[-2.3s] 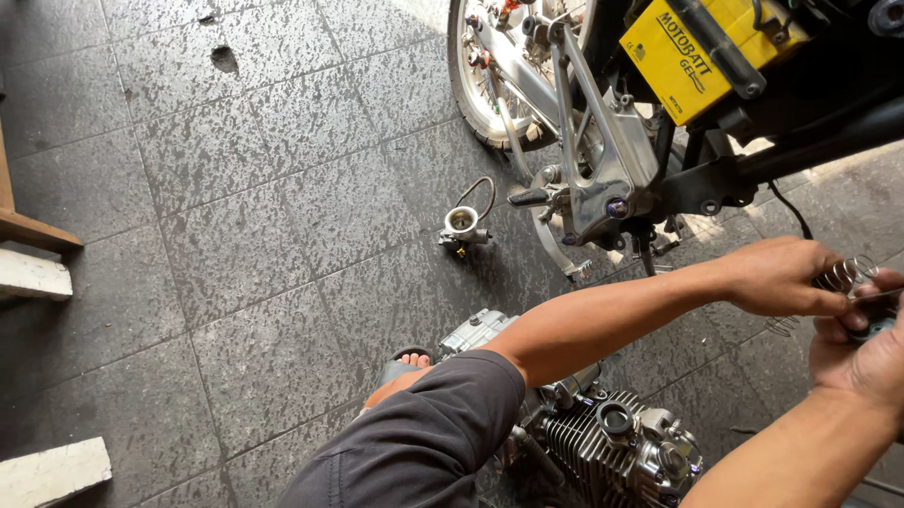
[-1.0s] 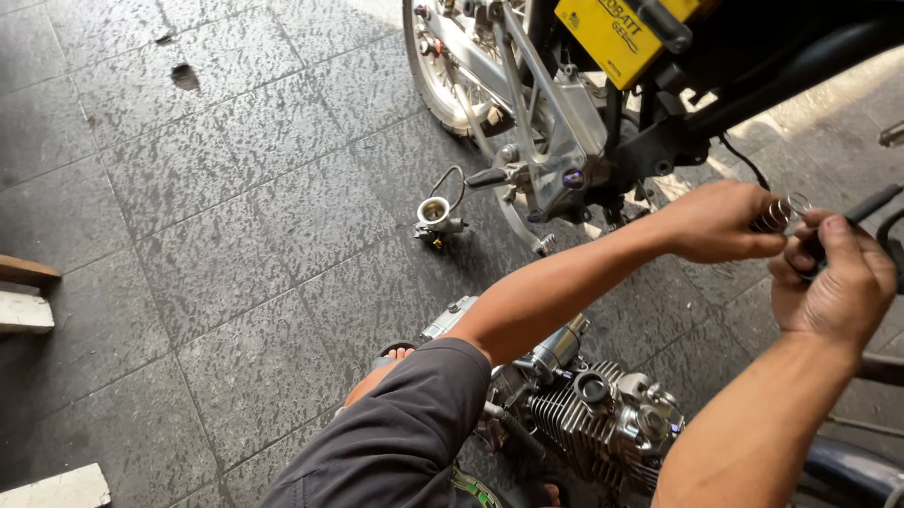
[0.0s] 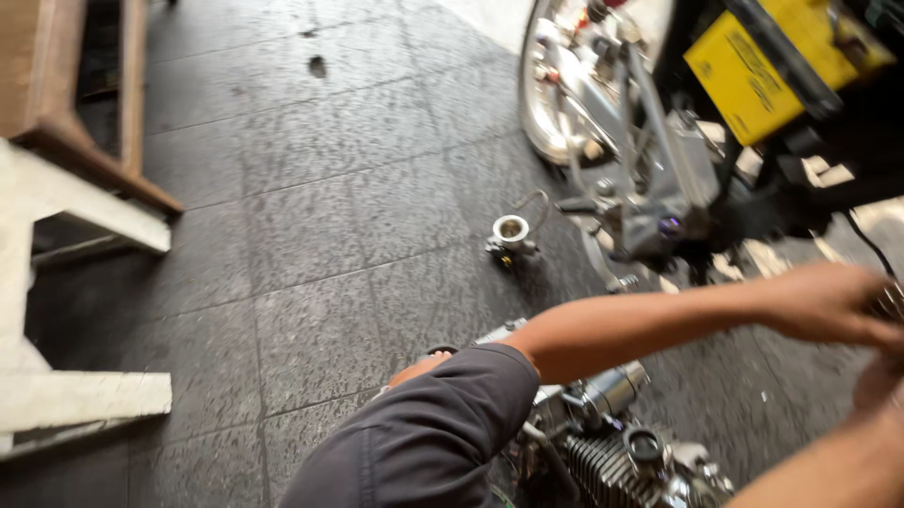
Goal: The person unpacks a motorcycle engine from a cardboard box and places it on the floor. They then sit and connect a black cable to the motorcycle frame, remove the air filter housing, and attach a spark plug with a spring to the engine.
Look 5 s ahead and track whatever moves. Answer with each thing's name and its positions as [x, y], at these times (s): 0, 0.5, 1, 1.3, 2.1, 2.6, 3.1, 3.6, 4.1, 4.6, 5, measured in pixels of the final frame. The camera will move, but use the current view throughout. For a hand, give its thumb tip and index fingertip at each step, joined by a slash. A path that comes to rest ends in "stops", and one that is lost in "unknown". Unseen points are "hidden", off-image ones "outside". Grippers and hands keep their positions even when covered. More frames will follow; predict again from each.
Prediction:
metal coil spring: [890, 301] outside [897, 349] [861, 281] [826, 252] [842, 259] [880, 277] [874, 278] [879, 281] [872, 278] [869, 275]
round silver carburetor cap: hidden hidden outside outside [893, 291] outside outside outside outside outside outside
left hand: outside outside outside [888, 329]/[871, 324] [871, 283]/[872, 287] [892, 291]/[882, 301] outside outside outside [893, 322]/outside [892, 317]/outside

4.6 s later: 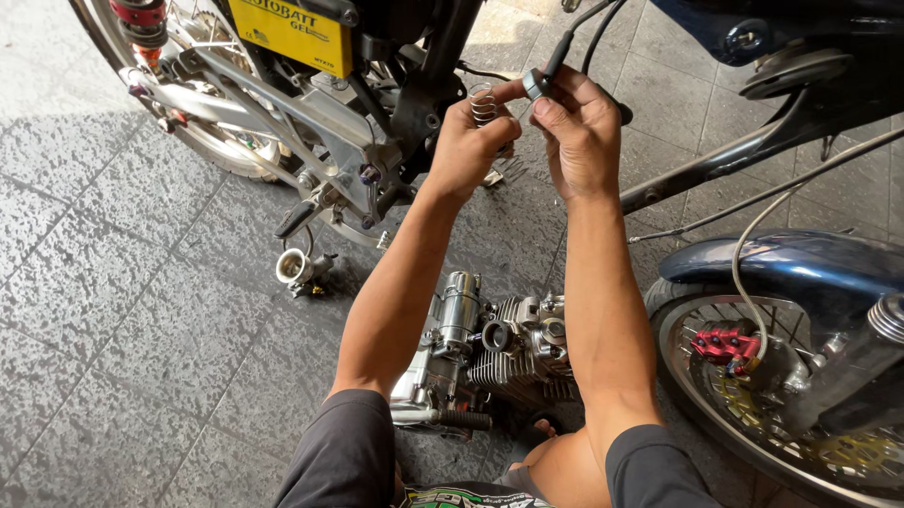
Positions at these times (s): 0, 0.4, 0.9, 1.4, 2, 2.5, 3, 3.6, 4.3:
metal coil spring: [483, 106] [481, 104] [485, 102] [508, 102] [532, 94] [529, 90] [536, 99] [512, 98] [513, 98]
round silver carburetor cap: [534, 85] [531, 85] [539, 77] [546, 84] [570, 80] [558, 77] [563, 95] [537, 97] [548, 82]
black throttle cable: [559, 54] [557, 51] [562, 45] [568, 39] [594, 34] [581, 42] [610, 12] [573, 53] [569, 48]
left hand: [515, 125]/[530, 87] [513, 121]/[529, 95] [519, 118]/[536, 84] [532, 117]/[539, 116] [547, 112]/[548, 117] [538, 118]/[555, 106] [542, 120]/[547, 124] [531, 119]/[540, 120] [526, 120]/[539, 118]
right hand: [540, 101]/[543, 71] [543, 94]/[548, 58] [563, 79]/[543, 62] [573, 40]/[551, 48] outside/[591, 24] [600, 18]/[563, 54] [597, 19]/[575, 56] [552, 115]/[546, 88] [570, 85]/[547, 81]

